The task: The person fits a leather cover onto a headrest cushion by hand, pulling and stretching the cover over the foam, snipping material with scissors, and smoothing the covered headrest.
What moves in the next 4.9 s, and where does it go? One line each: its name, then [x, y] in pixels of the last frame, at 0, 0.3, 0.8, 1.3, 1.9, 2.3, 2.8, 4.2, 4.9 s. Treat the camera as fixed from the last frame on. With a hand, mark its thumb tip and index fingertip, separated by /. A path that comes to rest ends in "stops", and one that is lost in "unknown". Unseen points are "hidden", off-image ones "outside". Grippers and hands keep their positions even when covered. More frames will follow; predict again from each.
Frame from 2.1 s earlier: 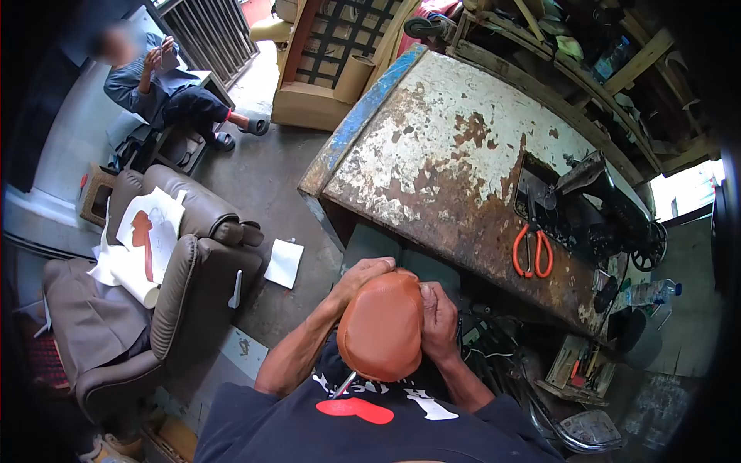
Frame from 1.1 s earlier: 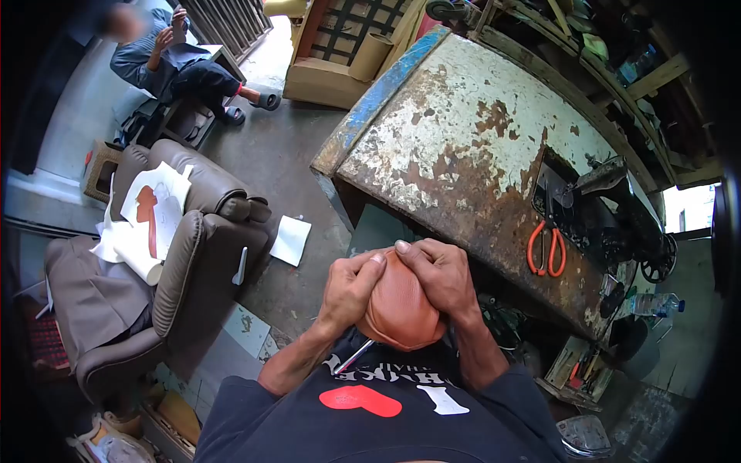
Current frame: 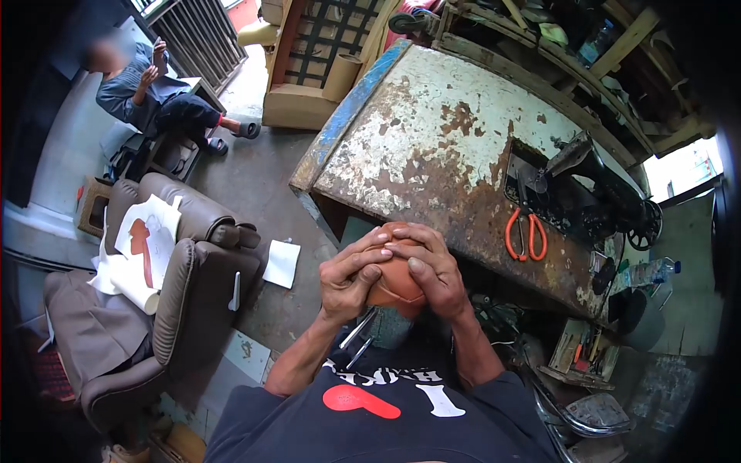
orange-brown leather cover: [396, 275] [373, 272] [327, 260] [322, 257] [334, 264] [346, 255] [373, 249] [317, 246] [328, 257]
grey headrest cushion with metal posts: [390, 315] [378, 321] [345, 311] [343, 308] [355, 318] [357, 316] [367, 318] [324, 314] [325, 323]
left hand: [380, 266]/[388, 252] [324, 264]/[341, 259] [283, 262]/[293, 258] [302, 262]/[312, 259] [314, 268]/[322, 265] [282, 287]/[283, 279] [378, 284]/[373, 275] [266, 284]/[284, 293] [275, 280]/[289, 291]
right hand: [406, 272]/[392, 247] [410, 246]/[396, 227] [376, 294]/[377, 275] [368, 269]/[364, 254] [384, 263]/[376, 266] [382, 258]/[383, 266] [399, 266]/[402, 272] [340, 365]/[336, 290] [336, 362]/[349, 299]

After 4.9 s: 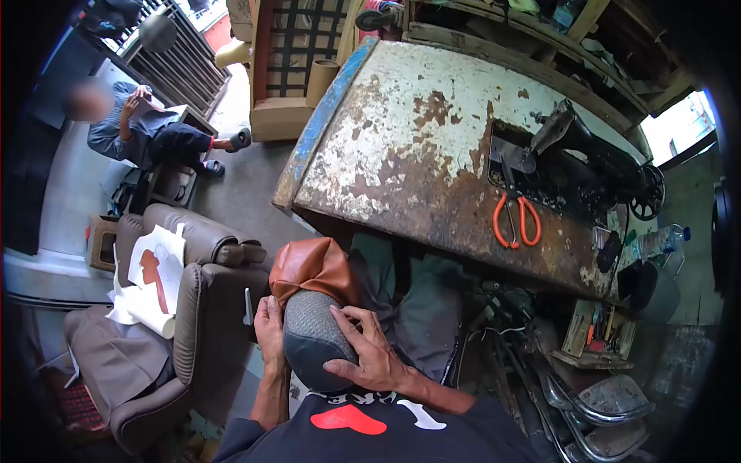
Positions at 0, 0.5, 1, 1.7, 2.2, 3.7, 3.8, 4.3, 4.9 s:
orange-brown leather cover: [313, 269] [307, 270] [311, 269] [307, 259] [171, 308] [292, 288] [304, 287] [314, 292] [309, 283]
grey headrest cushion with metal posts: [317, 332] [328, 331] [330, 332] [334, 318] [195, 365] [298, 324] [309, 319] [319, 316] [314, 306]
left hand: [269, 295]/[284, 304] [280, 299]/[294, 310] [281, 298]/[295, 304] [278, 303]/[295, 311] [180, 343]/[192, 349] [284, 307]/[291, 311] [296, 304]/[302, 308] [307, 301]/[313, 304] [307, 291]/[309, 291]
right hand: [326, 369]/[335, 308] [332, 362]/[344, 310] [333, 363]/[347, 311] [337, 329]/[341, 282] [166, 369]/[171, 332] [287, 321]/[302, 304] [300, 316]/[314, 302] [311, 311]/[324, 299] [304, 298]/[323, 290]

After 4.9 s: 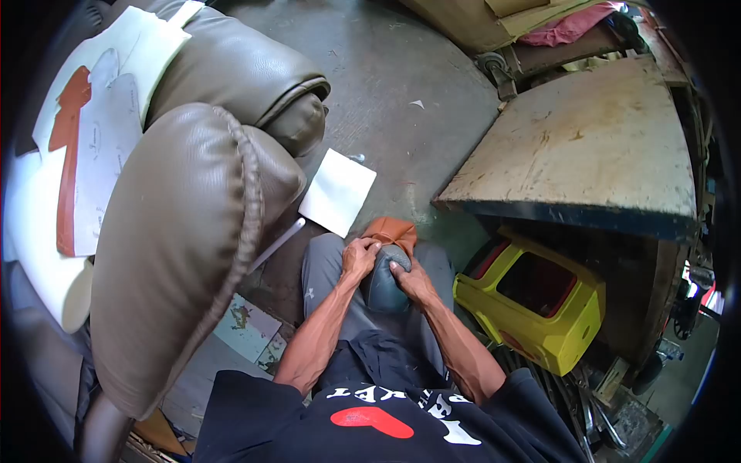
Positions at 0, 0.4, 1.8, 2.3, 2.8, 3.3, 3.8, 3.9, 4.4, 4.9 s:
left hand: [378, 244]/[375, 242] [373, 237]/[374, 242] [384, 241]/[378, 243] [382, 244]/[378, 248] [374, 240]/[373, 247] [372, 244]/[375, 252] [372, 247]/[372, 253] [375, 246]/[374, 251] [382, 244]/[382, 252] [383, 269]/[377, 260]
right hand: [389, 264]/[411, 253] [384, 257]/[407, 254] [398, 249]/[396, 237] [389, 255]/[397, 239] [390, 251]/[397, 237] [390, 257]/[397, 241] [388, 263]/[394, 246] [392, 260]/[397, 246] [397, 262]/[402, 254] [391, 265]/[397, 258]

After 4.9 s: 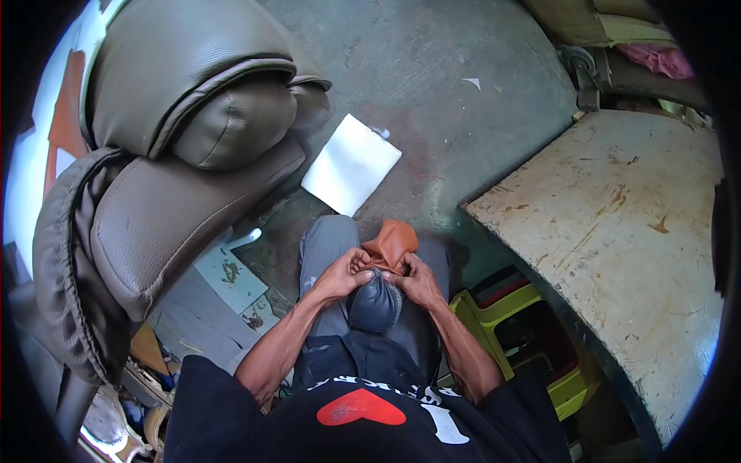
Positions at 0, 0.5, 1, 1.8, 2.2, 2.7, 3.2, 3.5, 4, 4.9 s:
orange-brown leather cover: [391, 243] [394, 244] [391, 248] [388, 245] [391, 245] [391, 245] [384, 271] [386, 268] [391, 259] [392, 254]
grey headrest cushion with metal posts: [376, 296] [381, 296] [377, 300] [374, 295] [377, 295] [381, 297] [382, 317] [385, 315] [391, 307] [378, 299]
left hand: [372, 277]/[369, 263] [380, 274]/[372, 267] [368, 266]/[368, 270] [363, 261]/[363, 261] [372, 262]/[371, 260] [368, 257]/[370, 264] [364, 300]/[364, 302] [376, 305]/[371, 302] [380, 284]/[377, 286] [390, 308]/[353, 273]
right hand: [382, 275]/[393, 267] [382, 279]/[395, 262] [376, 286]/[400, 277] [377, 282]/[403, 273] [377, 286]/[404, 275] [379, 281]/[404, 271] [381, 308]/[400, 293] [384, 307]/[401, 293] [405, 298]/[409, 278] [401, 287]/[400, 271]

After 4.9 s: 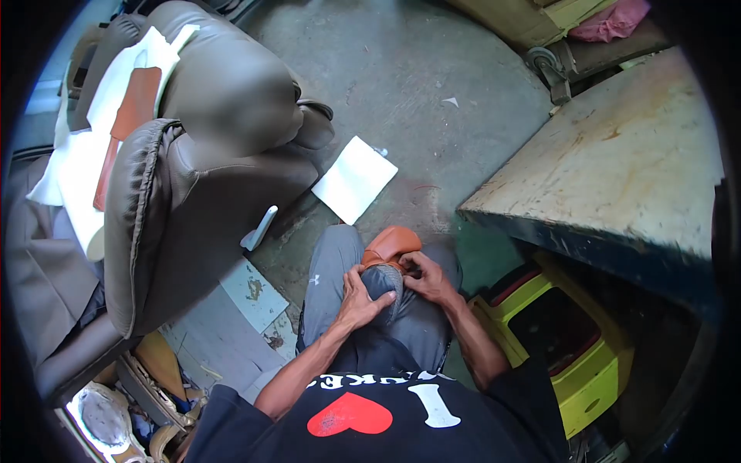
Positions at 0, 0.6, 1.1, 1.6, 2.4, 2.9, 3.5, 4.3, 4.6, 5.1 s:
orange-brown leather cover: [393, 247] [394, 245] [398, 250] [396, 256] [391, 256] [382, 264] [393, 272] [366, 419] [359, 427] [351, 438]
grey headrest cushion with metal posts: [383, 289] [388, 286] [387, 289] [385, 297] [394, 297] [389, 300] [390, 296] [376, 407] [381, 415] [361, 410]
left hand: [394, 296]/[360, 267] [394, 281]/[363, 259] [391, 279]/[366, 257] [371, 274]/[376, 266] [377, 278]/[378, 279] [371, 281]/[370, 283] [401, 310]/[367, 262] [376, 367]/[410, 354] [375, 408]/[399, 392] [360, 423]/[370, 395]
right hand: [404, 278]/[402, 262] [398, 268]/[398, 273] [398, 288]/[401, 274] [376, 282]/[406, 273] [396, 271]/[425, 264] [424, 286]/[428, 281] [416, 288]/[406, 271] [417, 454]/[426, 420] [400, 433]/[407, 401] [383, 425]/[377, 379]

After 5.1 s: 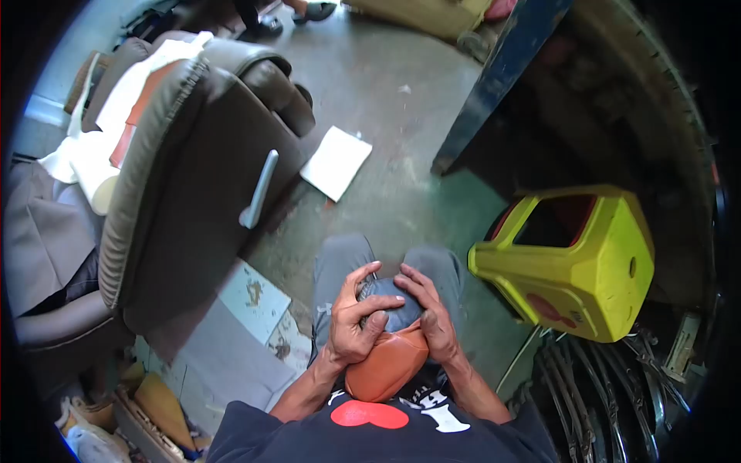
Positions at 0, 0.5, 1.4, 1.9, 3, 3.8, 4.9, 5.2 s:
orange-brown leather cover: [386, 363] [378, 369] [353, 376] [378, 258] [370, 236] [376, 237] [403, 222] [391, 226]
grey headrest cushion with metal posts: [388, 314] [380, 332] [404, 337] [406, 258] [365, 269] [376, 267] [403, 246] [398, 245]
left hand: [391, 323]/[394, 294] [369, 310]/[370, 313] [428, 291]/[424, 282] [440, 204]/[435, 209] [374, 276]/[347, 224] [370, 252]/[349, 228] [398, 238]/[387, 218] [390, 234]/[384, 228]
right hand: [420, 317]/[396, 278] [390, 304]/[386, 304] [410, 329]/[415, 269] [410, 249]/[421, 244] [384, 261]/[384, 247] [392, 267]/[394, 265] [406, 198]/[403, 192] [391, 210]/[388, 213]

